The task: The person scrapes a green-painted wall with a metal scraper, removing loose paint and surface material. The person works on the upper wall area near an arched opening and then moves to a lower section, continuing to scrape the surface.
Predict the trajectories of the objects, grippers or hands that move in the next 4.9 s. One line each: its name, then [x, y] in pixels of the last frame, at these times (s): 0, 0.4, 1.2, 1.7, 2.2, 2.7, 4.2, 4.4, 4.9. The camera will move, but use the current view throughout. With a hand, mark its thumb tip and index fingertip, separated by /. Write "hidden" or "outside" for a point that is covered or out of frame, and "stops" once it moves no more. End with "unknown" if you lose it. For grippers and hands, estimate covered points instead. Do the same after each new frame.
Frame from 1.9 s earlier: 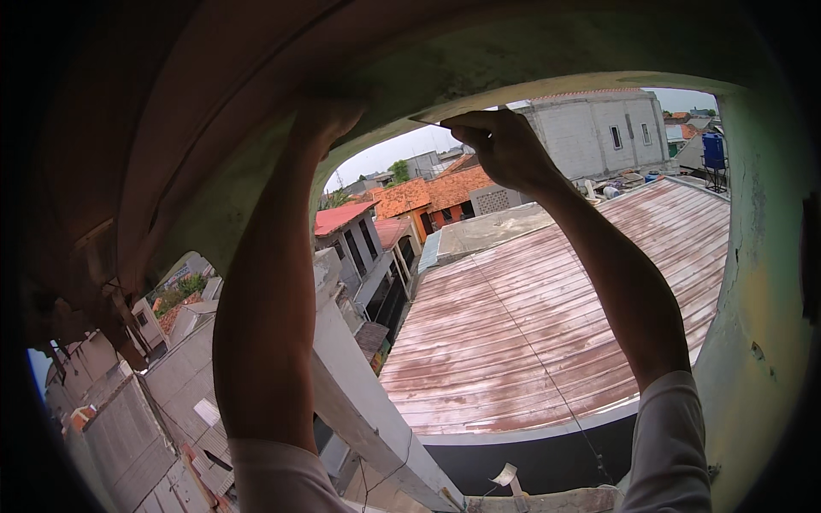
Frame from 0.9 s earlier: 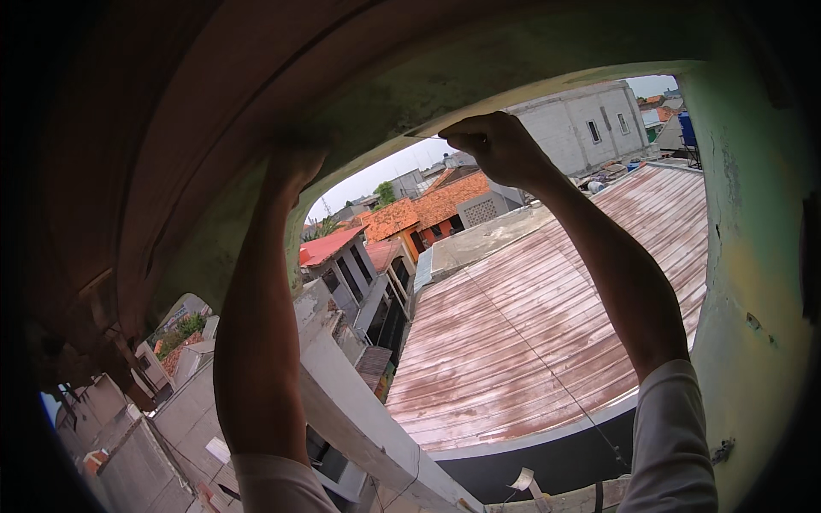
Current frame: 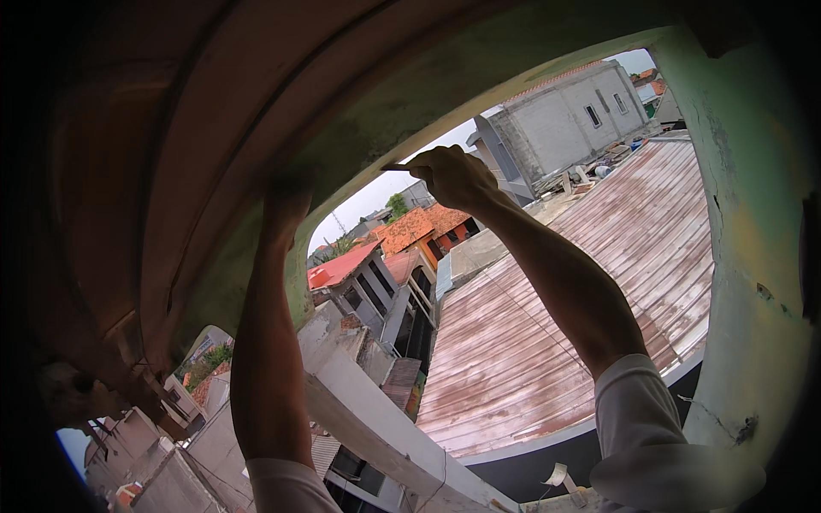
metal scraper: [398, 167] [397, 167] [375, 178] [314, 218] [368, 210] [450, 101] hidden hidden hidden
left hand: [315, 172]/[309, 193] [317, 168]/[313, 193] [320, 159]/[301, 154] [318, 156]/[299, 156] [340, 158]/[308, 160] [348, 161]/[305, 172] outside outside [291, 305]/[262, 301]
right hand: [419, 168]/[415, 167] [424, 166]/[426, 165] [403, 183]/[394, 181] [330, 210]/[335, 223] [390, 211]/[387, 201] [468, 102]/[447, 78] [482, 80]/[448, 37] [483, 81]/[452, 40] [495, 56]/[458, 42]

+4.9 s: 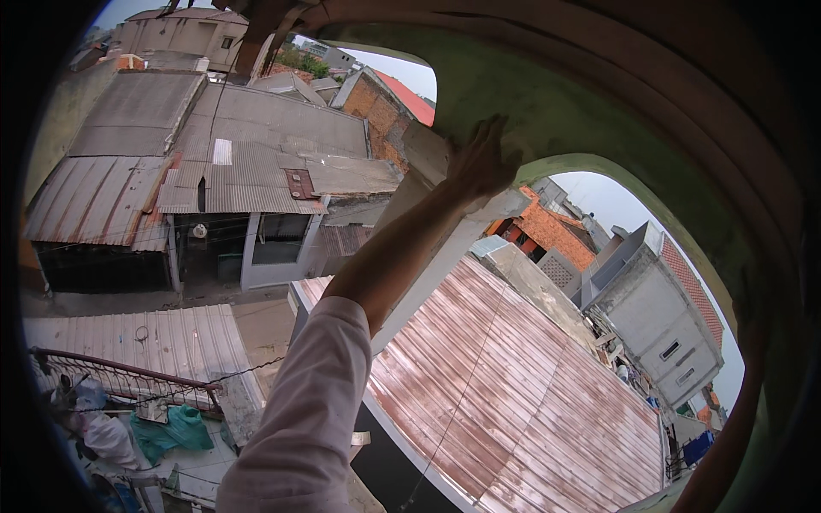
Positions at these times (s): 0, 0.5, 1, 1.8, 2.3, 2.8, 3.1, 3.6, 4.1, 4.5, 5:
metal scraper: hidden hidden [622, 184] [572, 146] [546, 144] [513, 121] [512, 143] [488, 127] [501, 112] [505, 112] [581, 108]
left hand: [514, 160]/[497, 122] [517, 195]/[512, 156] [526, 200]/[512, 174] [536, 198]/[522, 176] [538, 198]/[523, 171] [557, 204]/[542, 171] [555, 201]/[539, 165] [552, 208]/[539, 173] [554, 203]/[540, 168] stops
right hand: [744, 302]/[754, 274] [747, 308]/[757, 280] [632, 193]/[640, 157] [587, 162]/[570, 139] [560, 161]/[557, 149] [536, 140]/[522, 128] [531, 147]/[522, 139] [504, 132]/[503, 131] [513, 122]/[512, 118] [521, 122]/[520, 117] [598, 135]/[587, 121]

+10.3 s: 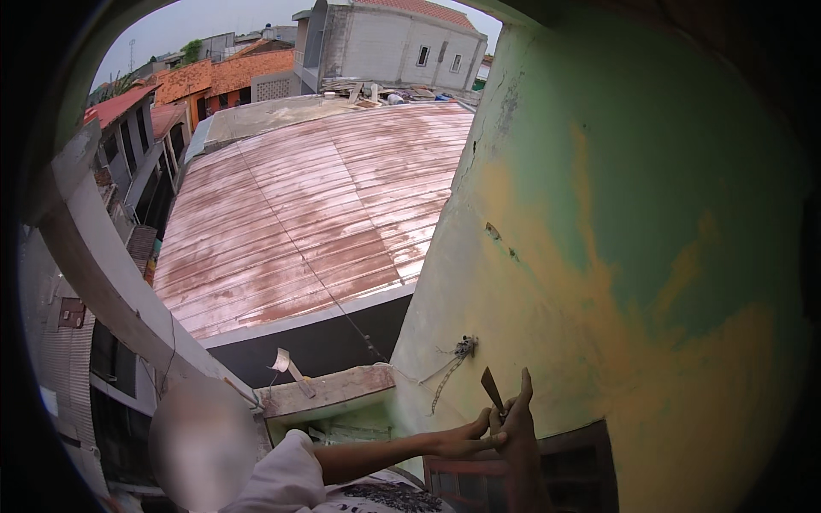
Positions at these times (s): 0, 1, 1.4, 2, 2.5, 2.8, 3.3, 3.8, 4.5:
metal scraper: [494, 392] [359, 419] [432, 322] [510, 96] [509, 95] [506, 186] [500, 197] [492, 130] [502, 71]
left hand: [498, 437]/[498, 413] [367, 429]/[360, 410] [434, 334]/[437, 308] [509, 110]/[507, 97] [506, 113]/[508, 92] [503, 200]/[503, 180] [497, 222]/[497, 201] [491, 149]/[492, 132] [505, 93]/[500, 73]
right hand: [491, 413]/[527, 372] [688, 358]/[719, 325] [781, 271]/[797, 240] [783, 283]/[800, 257] [780, 280]/[797, 250] [777, 276]/[794, 246] [780, 278]/[793, 238] [779, 274]/[795, 238] [783, 274]/[800, 244]

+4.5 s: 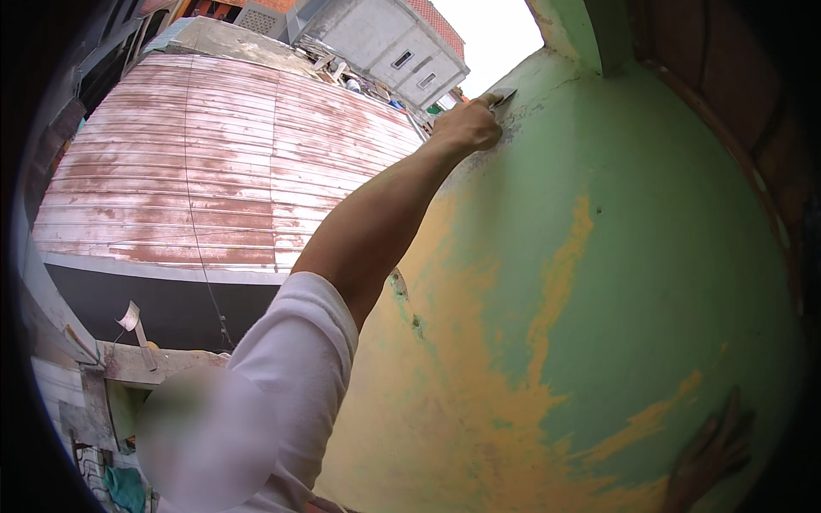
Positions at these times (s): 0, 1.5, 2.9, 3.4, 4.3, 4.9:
metal scraper: [502, 97] [516, 107] [516, 74] [528, 69] [530, 92] [544, 80]
left hand: [491, 122]/[496, 99] [488, 132]/[510, 109] [493, 91]/[508, 73] [506, 91]/[520, 69] [498, 115]/[514, 94] [509, 97]/[515, 95]
right hand: [715, 422]/[740, 398] [708, 415]/[732, 395] [698, 417]/[726, 395] [698, 420]/[726, 398] [706, 422]/[733, 400] [718, 415]/[745, 392]

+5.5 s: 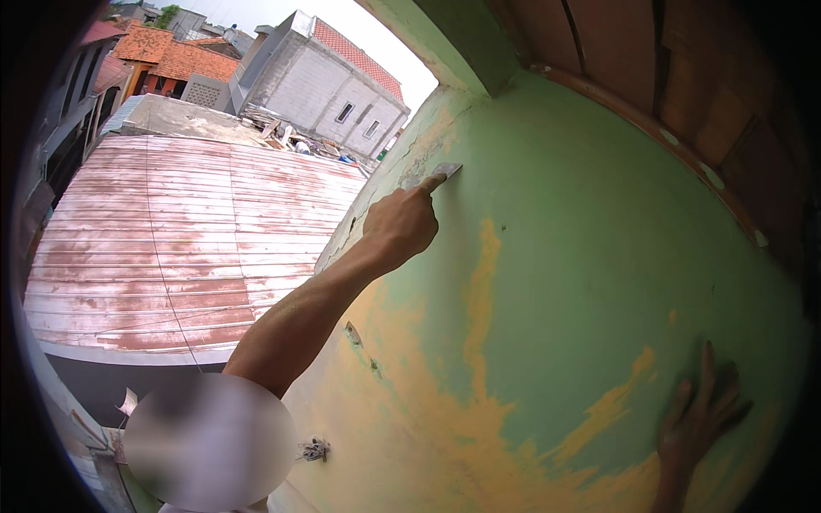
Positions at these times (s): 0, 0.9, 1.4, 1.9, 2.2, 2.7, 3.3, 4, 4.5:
metal scraper: [444, 173] [436, 103] [430, 147] [417, 184] [419, 185] [416, 244] [392, 190] [388, 208] [381, 209]
left hand: [428, 198]/[441, 173] [417, 132]/[430, 109] [405, 174]/[417, 152] [404, 202]/[413, 176] [400, 203]/[411, 176] [392, 258]/[404, 237] [383, 220]/[392, 199] [373, 231]/[379, 210] [370, 241]/[376, 217]
right hand: [688, 383]/[714, 353] [686, 379]/[713, 348] [685, 382]/[710, 350] [684, 382]/[706, 351] [683, 382]/[704, 352] [695, 372]/[713, 342] [704, 369]/[725, 335] [698, 369]/[717, 338] [698, 364]/[715, 331]

